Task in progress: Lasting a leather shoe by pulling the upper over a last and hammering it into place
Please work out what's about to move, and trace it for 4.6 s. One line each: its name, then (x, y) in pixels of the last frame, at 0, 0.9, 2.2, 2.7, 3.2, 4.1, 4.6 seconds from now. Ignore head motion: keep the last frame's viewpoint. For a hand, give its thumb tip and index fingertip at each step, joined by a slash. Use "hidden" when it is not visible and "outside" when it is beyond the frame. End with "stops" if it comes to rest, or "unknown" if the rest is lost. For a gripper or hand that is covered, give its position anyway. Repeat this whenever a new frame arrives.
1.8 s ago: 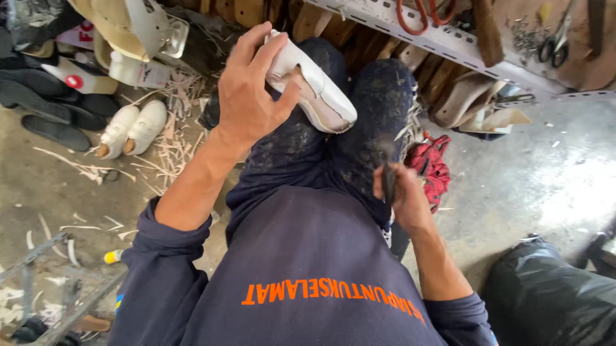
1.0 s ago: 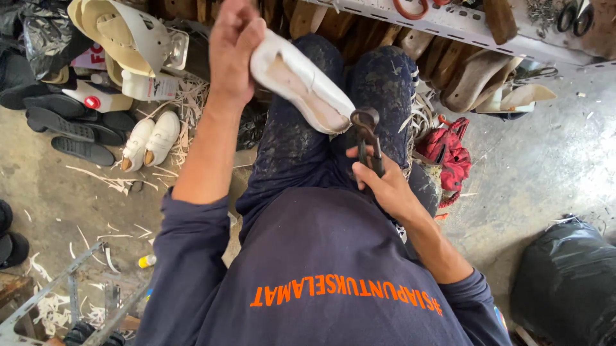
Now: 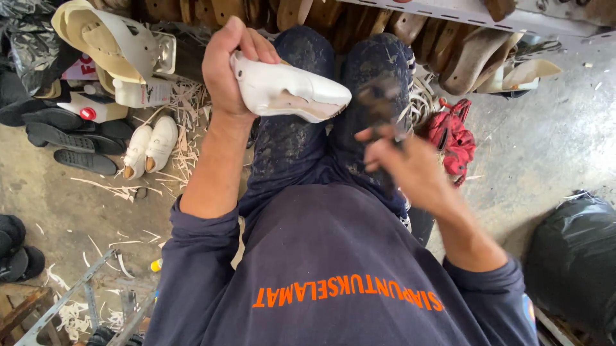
white leather shoe on a last: (289, 90) (308, 112) (282, 91) (280, 91) (284, 99) stops
metal lasting pincers: (383, 130) (340, 185) (305, 149) (302, 143) (308, 153) (307, 135) (313, 147)
left hand: (237, 27)/(256, 56) (285, 76)/(288, 105) (232, 49)/(244, 79) (225, 46)/(241, 76) (229, 58)/(252, 88) (262, 110)/(264, 87) (277, 117)/(277, 94)
right hand: (373, 147)/(360, 145) (344, 201)/(325, 194) (304, 165)/(299, 172) (306, 157)/(307, 141) (314, 164)/(317, 154) (314, 148)/(316, 164) (328, 159)/(322, 147)

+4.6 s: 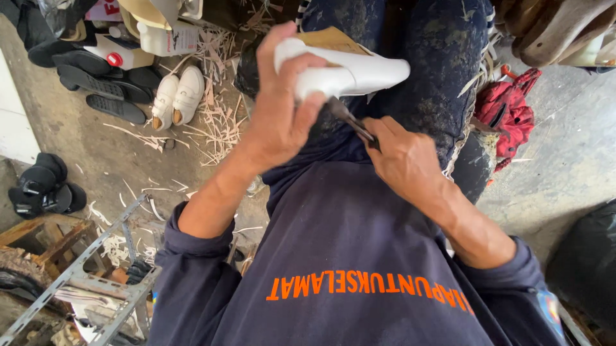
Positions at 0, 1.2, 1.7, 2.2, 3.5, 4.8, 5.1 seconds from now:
white leather shoe on a last: (339, 69) (341, 70) (335, 71) (342, 71) (338, 71) (405, 74) (399, 75)
metal lasting pincers: (354, 123) (354, 112) (356, 120) (365, 119) (361, 116) (416, 159) (416, 159)
cobbler's hammer with wooden handle: hidden hidden hidden hidden hidden outside (560, 28)
left hand: (324, 95)/(324, 62) (303, 89)/(293, 56) (316, 98)/(304, 68) (308, 96)/(290, 66) (318, 98)/(289, 71) (372, 67)/(344, 34) (341, 61)/(360, 44)
right hand: (371, 138)/(365, 125) (362, 133)/(370, 150) (378, 147)/(379, 126) (380, 130)/(386, 119) (370, 134)/(369, 115) outside (527, 42)/(508, 66)

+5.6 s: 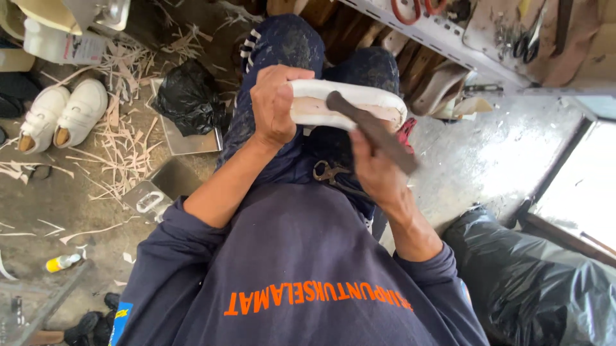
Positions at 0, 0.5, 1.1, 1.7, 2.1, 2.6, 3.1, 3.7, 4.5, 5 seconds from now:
white leather shoe on a last: (345, 106) (341, 106) (333, 120) (328, 126) (348, 108) (346, 100) (342, 98) (333, 102) (357, 107) (348, 100)
metal lasting pincers: (345, 181) (345, 181) (345, 181) (345, 181) (355, 177) (340, 137) (360, 131) (355, 168) (373, 145) (372, 140)
cobbler's hammer with wooden handle: (373, 131) (369, 124) (460, 26) (485, 53) stops
left hand: (284, 85)/(313, 80) (279, 88)/(311, 83) (300, 138)/(296, 94) (328, 153)/(327, 110) (338, 129)/(355, 75) (324, 113)/(337, 68) (328, 112)/(338, 73) (320, 110)/(337, 57) (352, 130)/(368, 86) (348, 123)/(358, 85)
right hand: (360, 133)/(367, 129) (357, 130)/(363, 110) (432, 32)/(445, 35) (372, 156)/(382, 154) (363, 194)/(346, 185) (347, 155)/(344, 151) (371, 150)/(384, 157) (384, 177)/(340, 181) (385, 173)/(384, 127) (407, 150)/(403, 145)

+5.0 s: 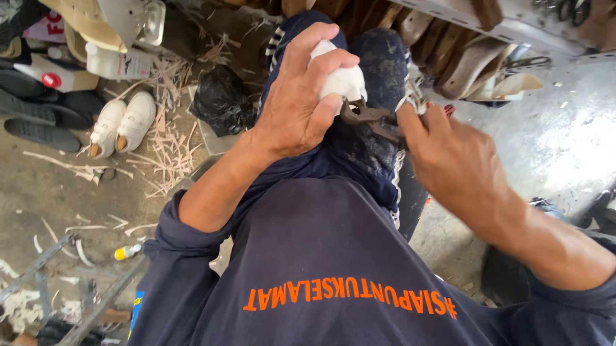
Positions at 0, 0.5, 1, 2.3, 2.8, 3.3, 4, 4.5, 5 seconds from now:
white leather shoe on a last: (339, 77) (326, 73) (326, 84) (354, 79) (338, 72) (365, 103) (331, 83) (338, 86) (351, 96)
metal lasting pincers: (379, 121) (355, 139) (362, 120) (375, 145) (358, 139) (396, 143) (366, 152) (368, 157) (380, 152)
left hand: (338, 100)/(351, 61) (326, 94)/(325, 40) (323, 24)/outside outside/(370, 4) outside (376, 18)/(395, 43) outside/(346, 9) outside/(355, 18) (354, 13)/(375, 39)
right hand: (416, 129)/(412, 123) (365, 158)/(363, 139) (368, 144)/(341, 131) (388, 164)/(367, 155) (363, 155)/(358, 142) (417, 166)/(412, 131) (364, 165)/(346, 154) (361, 167)/(326, 151) (379, 180)/(370, 155)

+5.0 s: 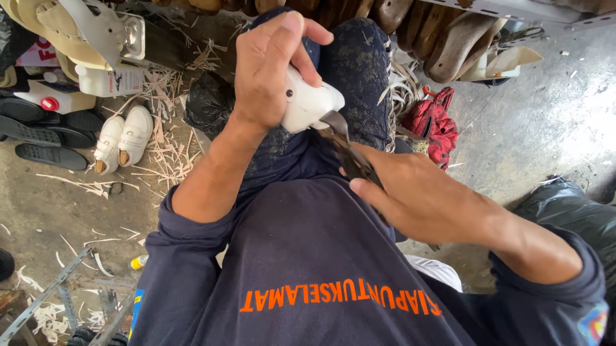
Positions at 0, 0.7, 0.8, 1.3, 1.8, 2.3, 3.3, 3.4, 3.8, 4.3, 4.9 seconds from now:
white leather shoe on a last: (310, 102) (288, 83) (294, 86) (283, 70) (287, 75) (289, 80) (286, 84) stops
metal lasting pincers: (350, 154) (332, 115) (343, 121) (341, 97) (336, 103) (332, 117) (332, 119) (336, 118) (329, 131) stops
left hand: (294, 20)/(330, 40) outside/(299, 19) outside/(310, 23) (264, 77)/(284, 34) (284, 97)/(297, 60) (288, 95)/(303, 68) (284, 101)/(300, 78) (284, 101)/(300, 77) (287, 103)/(302, 80) (288, 105)/(298, 85) (286, 106)/(294, 85)
right hand: (352, 182)/(345, 156) (341, 135)/(337, 115) (371, 139)/(352, 107) (375, 109)/(355, 82) (384, 85)/(371, 80) (360, 123)/(352, 96) (357, 132)/(347, 106) (360, 129)/(355, 109) (357, 144)/(353, 122) (351, 132)/(349, 116) (350, 137)/(338, 119)

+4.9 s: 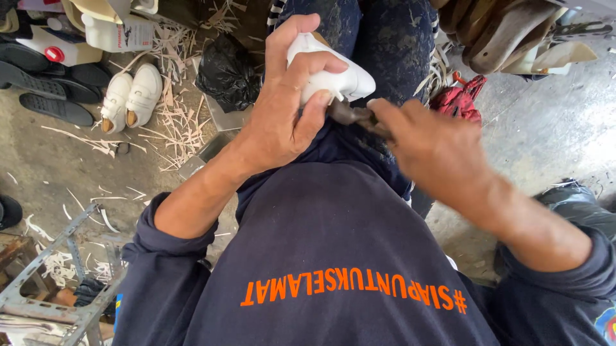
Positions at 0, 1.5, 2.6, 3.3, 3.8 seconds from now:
white leather shoe on a last: (331, 71) (332, 73) (345, 63) (346, 55) (336, 57)
metal lasting pincers: (366, 120) (343, 120) (379, 154) stops
cobbler's hammer with wooden handle: hidden hidden outside (493, 85) (514, 54)
left hand: (328, 92)/(340, 67) (319, 92)/(325, 60) (366, 67)/(359, 1) (374, 75)/outside (361, 73)/outside
right hand: (389, 129)/(379, 109) (346, 134)/(346, 108) outside (436, 86)/(425, 64) (443, 69)/(438, 44)

